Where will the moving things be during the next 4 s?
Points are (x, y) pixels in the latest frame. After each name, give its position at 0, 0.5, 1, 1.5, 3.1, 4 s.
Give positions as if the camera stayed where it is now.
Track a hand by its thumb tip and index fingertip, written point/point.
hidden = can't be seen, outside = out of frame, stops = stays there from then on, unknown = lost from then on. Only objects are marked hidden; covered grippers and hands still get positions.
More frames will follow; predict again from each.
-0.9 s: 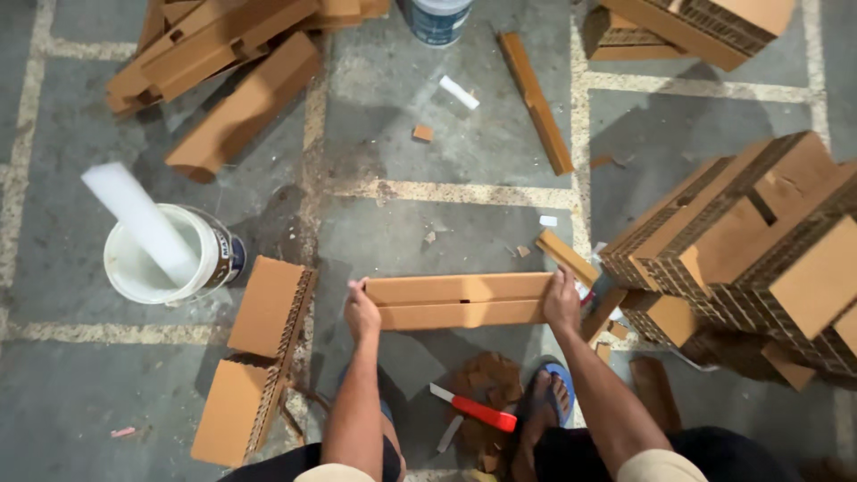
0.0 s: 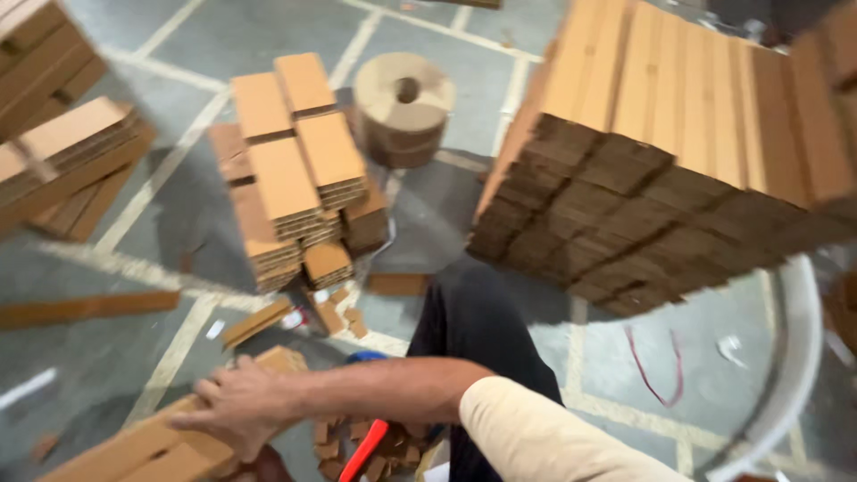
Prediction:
long folded cardboard block: (167, 439) (515, 86) (855, 74) (849, 88) hidden hidden
cardboard strip with two honeycomb pads: (276, 154) (276, 154) (276, 154) (276, 154) hidden outside
left hand: (245, 411)/(256, 380) (455, 348)/(430, 259) (369, 333)/(325, 259) (357, 352)/(309, 276) outside outside
right hand: (235, 468)/(173, 422) (565, 163)/(608, 71) (849, 81)/outside (811, 117)/(854, 107) unknown

